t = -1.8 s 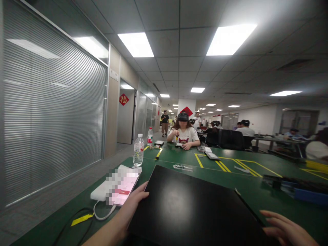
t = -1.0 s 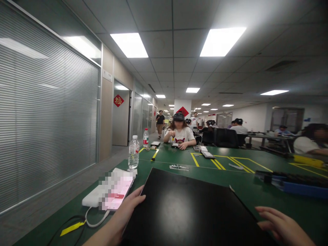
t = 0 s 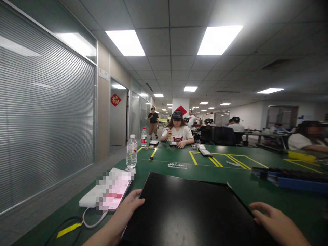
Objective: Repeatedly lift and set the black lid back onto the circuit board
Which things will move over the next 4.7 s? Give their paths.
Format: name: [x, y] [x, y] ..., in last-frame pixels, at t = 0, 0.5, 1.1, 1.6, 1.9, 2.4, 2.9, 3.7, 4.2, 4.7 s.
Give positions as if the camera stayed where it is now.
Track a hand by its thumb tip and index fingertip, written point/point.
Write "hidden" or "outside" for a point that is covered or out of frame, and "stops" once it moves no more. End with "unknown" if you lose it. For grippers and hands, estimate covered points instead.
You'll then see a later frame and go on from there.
left hand: [148, 197]/[147, 191] [149, 199]/[148, 190] [147, 200]/[149, 189] [147, 199]/[148, 187] [147, 198]/[148, 189] [144, 200]/[146, 191] [143, 209]/[147, 199] [143, 212]/[147, 203] stops
right hand: [254, 210]/[249, 209] [251, 211]/[248, 214] stops

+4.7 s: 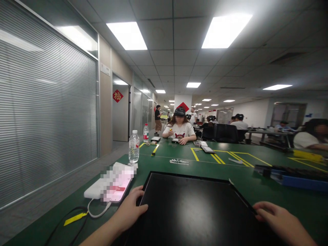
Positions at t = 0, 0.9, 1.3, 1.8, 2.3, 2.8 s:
left hand: [147, 206]/[149, 198] outside/[160, 216] outside/[160, 218] outside/[162, 221] [145, 229]/[156, 203] [135, 205]/[149, 194]

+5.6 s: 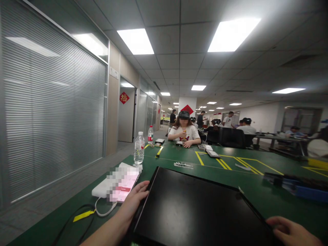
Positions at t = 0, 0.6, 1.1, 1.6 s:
left hand: [150, 191]/[148, 182] [157, 198]/[158, 190] [153, 192]/[154, 196] [159, 203]/[155, 197]

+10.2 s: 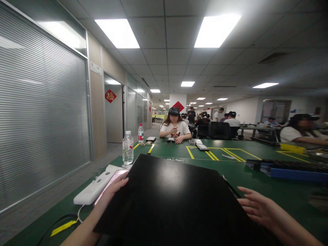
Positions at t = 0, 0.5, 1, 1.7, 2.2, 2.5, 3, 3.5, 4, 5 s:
flat black rectangular lid panel: [177, 197] [181, 199] [181, 202] [182, 205] stops
left hand: [133, 177]/[135, 172] [138, 182]/[136, 177] [143, 186]/[140, 182] [143, 197]/[142, 186] [146, 197]/[144, 185] [147, 198]/[147, 186] [147, 199]/[147, 187] [147, 198]/[146, 187] [146, 194]/[145, 185] [141, 202]/[141, 191]

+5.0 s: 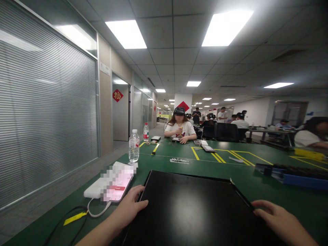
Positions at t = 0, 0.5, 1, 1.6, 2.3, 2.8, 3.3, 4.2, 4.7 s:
left hand: [147, 200]/[147, 189] [148, 201]/[151, 191] [147, 203]/[146, 191] [146, 205]/[147, 194] [146, 207]/[148, 196] [146, 207]/[148, 195] [146, 206]/[148, 196] [147, 207]/[147, 194] [146, 232]/[157, 201]

